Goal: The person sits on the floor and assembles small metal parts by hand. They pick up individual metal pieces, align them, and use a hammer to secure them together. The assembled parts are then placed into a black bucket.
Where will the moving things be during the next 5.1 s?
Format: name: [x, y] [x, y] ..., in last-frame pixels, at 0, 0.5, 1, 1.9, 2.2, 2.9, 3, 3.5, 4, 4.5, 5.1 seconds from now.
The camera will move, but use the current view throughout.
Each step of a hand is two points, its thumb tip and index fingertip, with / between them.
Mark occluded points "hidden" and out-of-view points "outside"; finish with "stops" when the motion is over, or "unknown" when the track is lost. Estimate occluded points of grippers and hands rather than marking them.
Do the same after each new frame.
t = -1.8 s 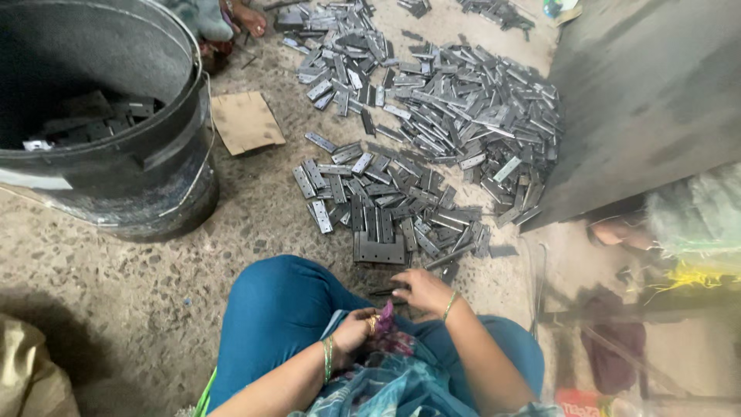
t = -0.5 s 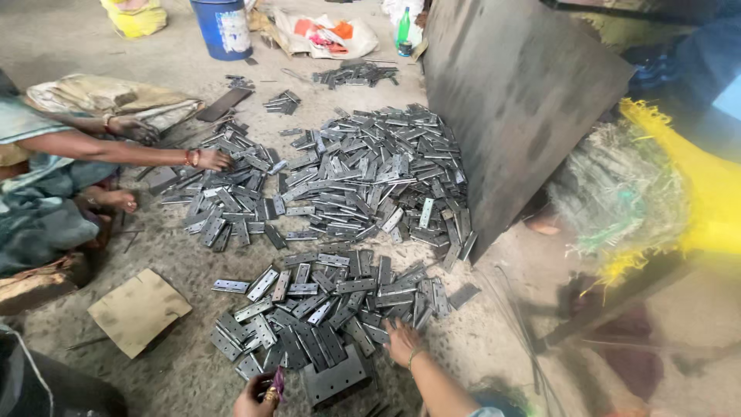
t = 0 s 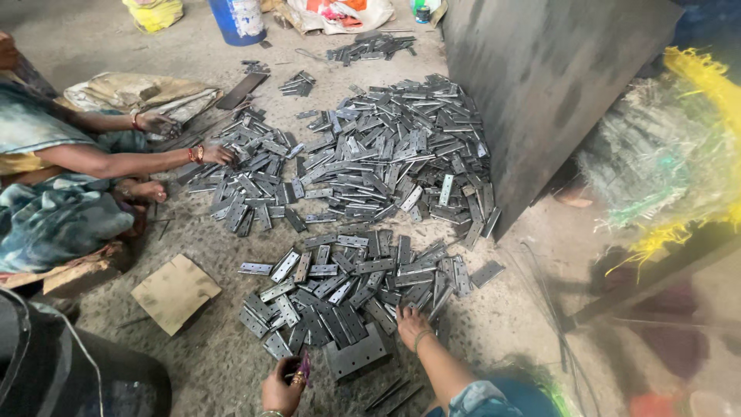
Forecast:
stack of metal hinges: hidden [400, 333] [363, 356] [345, 373] [336, 372] [328, 369] [328, 367] [324, 369] [329, 370] [328, 363] [327, 374]
steel hinge: hidden hidden [384, 315] [386, 314] [387, 315] [383, 293] [379, 296] [370, 336] [376, 351] [350, 378] [350, 384]
left hand: [305, 368]/[300, 354] [316, 367]/[308, 357] [323, 360]/[313, 347] [334, 358]/[329, 351] [332, 354]/[325, 349] [323, 347]/[315, 342] [322, 347]/[314, 342] [311, 354]/[302, 339] [320, 348]/[314, 340] [335, 351]/[314, 338] [331, 364]/[324, 349]
right hand: [405, 328]/[397, 302] [402, 317]/[395, 327] [375, 350]/[372, 352] [394, 329]/[397, 318] [393, 331]/[396, 306] [385, 312]/[382, 300] [382, 318]/[376, 310] [369, 335]/[367, 338] [374, 346]/[375, 349] [355, 373]/[352, 363] [365, 367]/[360, 373]

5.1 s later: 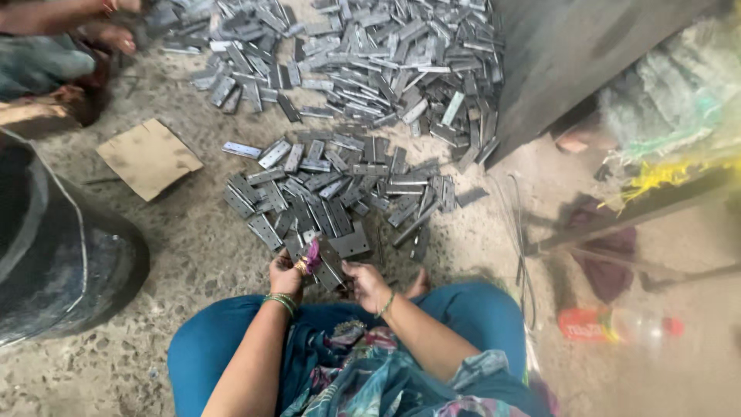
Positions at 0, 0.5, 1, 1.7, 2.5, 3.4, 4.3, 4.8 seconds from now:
stack of metal hinges: [308, 259] [312, 267] [304, 262] [293, 253] [289, 247] [299, 248] [312, 253] [318, 255]
steel hinge: hidden hidden hidden [410, 208] [362, 234] [350, 239] [342, 262] [346, 260]
left hand: [312, 252]/[306, 237] [300, 248]/[296, 244] [299, 252]/[297, 244] [290, 241]/[290, 231] [280, 227]/[290, 224] [307, 242]/[299, 235] [326, 245]/[313, 232] [330, 248]/[312, 234]
right hand: [342, 260]/[336, 265] [327, 261]/[347, 269] [407, 213]/[413, 189] [404, 225]/[410, 209] [350, 238]/[346, 247] [353, 240]/[355, 248] [346, 252]/[349, 250] [362, 251]/[355, 253]

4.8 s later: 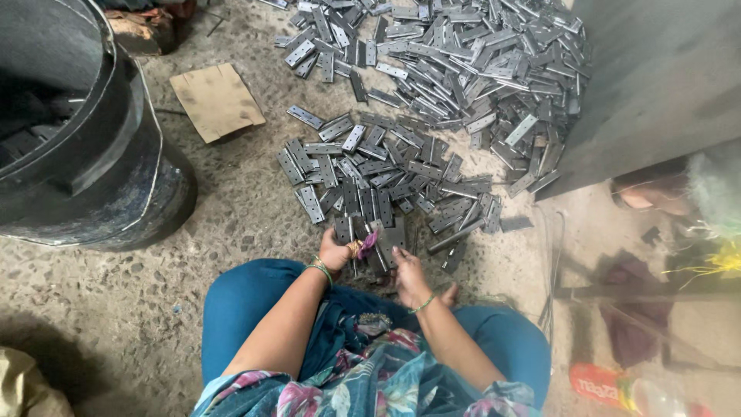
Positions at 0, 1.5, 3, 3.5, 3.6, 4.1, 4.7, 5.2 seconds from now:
stack of metal hinges: [353, 241] [341, 239] [336, 224] [329, 220] [328, 220] [326, 221] [330, 221] [351, 228]
dark steel hinge: hidden [384, 213] [386, 209] [386, 207] [387, 207] [399, 242] [394, 229] [393, 231]
left hand: [367, 238]/[352, 218] [343, 229]/[350, 223] [343, 214]/[344, 202] [333, 208]/[338, 198] [335, 207]/[340, 198] [335, 210]/[334, 198] [339, 209]/[343, 203] [366, 223]/[361, 219]
right hand: [395, 248]/[387, 248] [436, 232]/[451, 209] [384, 224]/[395, 212] [375, 216]/[393, 215] [382, 212]/[390, 217] [402, 241]/[394, 247] [395, 237]/[392, 237] [404, 233]/[401, 233]

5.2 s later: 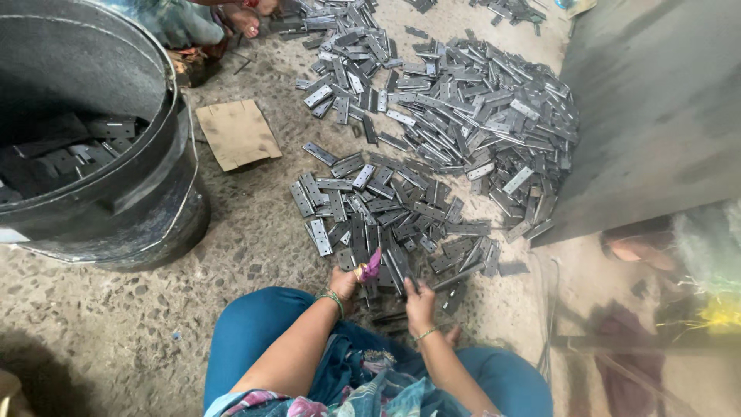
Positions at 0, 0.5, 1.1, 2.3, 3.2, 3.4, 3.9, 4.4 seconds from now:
stack of metal hinges: [357, 264] [355, 270] [350, 261] [344, 267] [335, 268] [332, 268] [321, 264] [295, 266]
dark steel hinge: [396, 270] [386, 275] [381, 264] hidden hidden hidden hidden hidden
left hand: [372, 260]/[366, 256] [375, 265]/[367, 252] [361, 243]/[353, 240] [351, 251]/[365, 245] [344, 247]/[348, 239] [341, 249]/[341, 241] [335, 219]/[337, 212] [296, 261]/[297, 255]
right hand: [406, 273]/[403, 273] [386, 281]/[387, 278] [390, 277]/[388, 273] [399, 289]/[398, 280] [398, 304]/[398, 294] [396, 308]/[397, 299] [388, 306]/[390, 299] outside

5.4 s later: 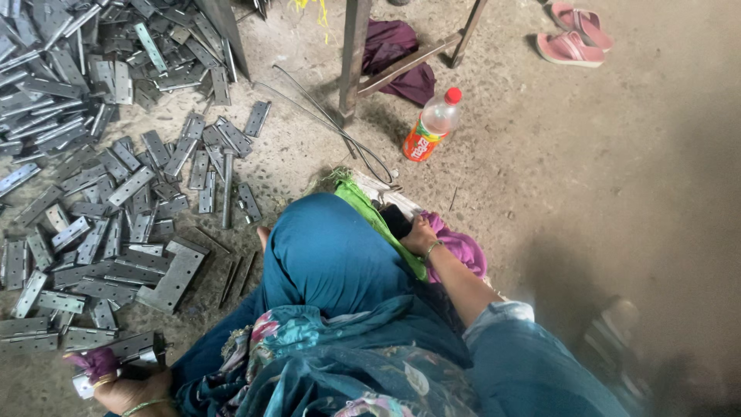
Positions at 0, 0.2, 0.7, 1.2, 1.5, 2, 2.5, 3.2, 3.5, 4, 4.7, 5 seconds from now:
stack of metal hinges: [119, 360] [118, 365] [115, 368] [113, 370] [126, 361] [64, 363] [67, 362] [77, 350] [79, 360] [76, 356] [77, 359] [93, 349]
left hand: [97, 353]/[102, 341] [97, 362]/[101, 344] [92, 361]/[96, 350] [92, 365]/[95, 356] [104, 350]/[106, 342] [39, 368]/[28, 351] [42, 369]/[36, 353] [35, 346]/[43, 333] [45, 360]/[40, 345] [40, 352]/[45, 340] [48, 356]/[48, 345] [58, 343]/[63, 338]
right hand: [396, 243]/[418, 214] [399, 244]/[419, 216] [391, 260]/[381, 244] [393, 264]/[378, 241] [402, 258]/[387, 240] [244, 140]/[218, 105] outside outside outside unknown

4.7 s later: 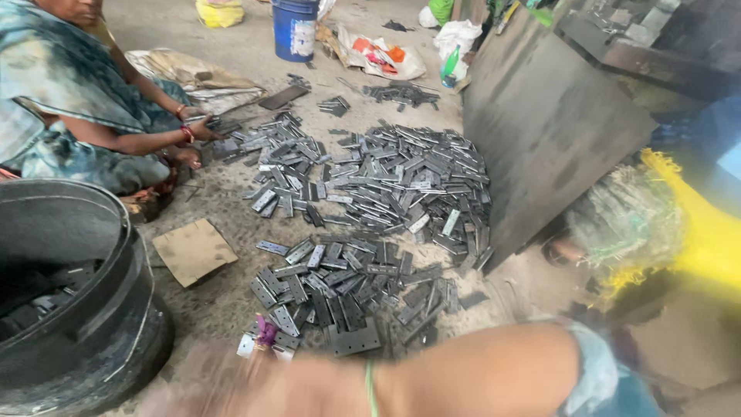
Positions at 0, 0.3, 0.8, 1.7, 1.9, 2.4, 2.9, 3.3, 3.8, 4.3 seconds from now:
stack of metal hinges: [269, 343] [277, 347] [274, 345] [325, 350] [328, 350] [317, 348] [310, 350] [309, 350] [312, 350] [324, 354]
steel hinge: hidden hidden hidden [390, 261] [386, 267] [388, 317] [369, 341] [364, 346] [318, 343] hidden
left hand: [267, 326]/[269, 320] [276, 324]/[276, 324] [272, 329]/[276, 323] [318, 340]/[328, 335] [320, 341]/[328, 336] [311, 344]/[314, 330] [303, 349]/[307, 332] [290, 336]/[307, 329] [304, 342]/[312, 330] [310, 344]/[320, 341]
right hand: [282, 374]/[250, 354] [491, 192]/[504, 179] [403, 355]/[401, 333] [386, 299]/[385, 267] [390, 297]/[382, 270] [399, 312]/[390, 319] [374, 348]/[368, 352] [376, 344]/[374, 343] [346, 334]/[346, 318] [373, 294]/[396, 287]

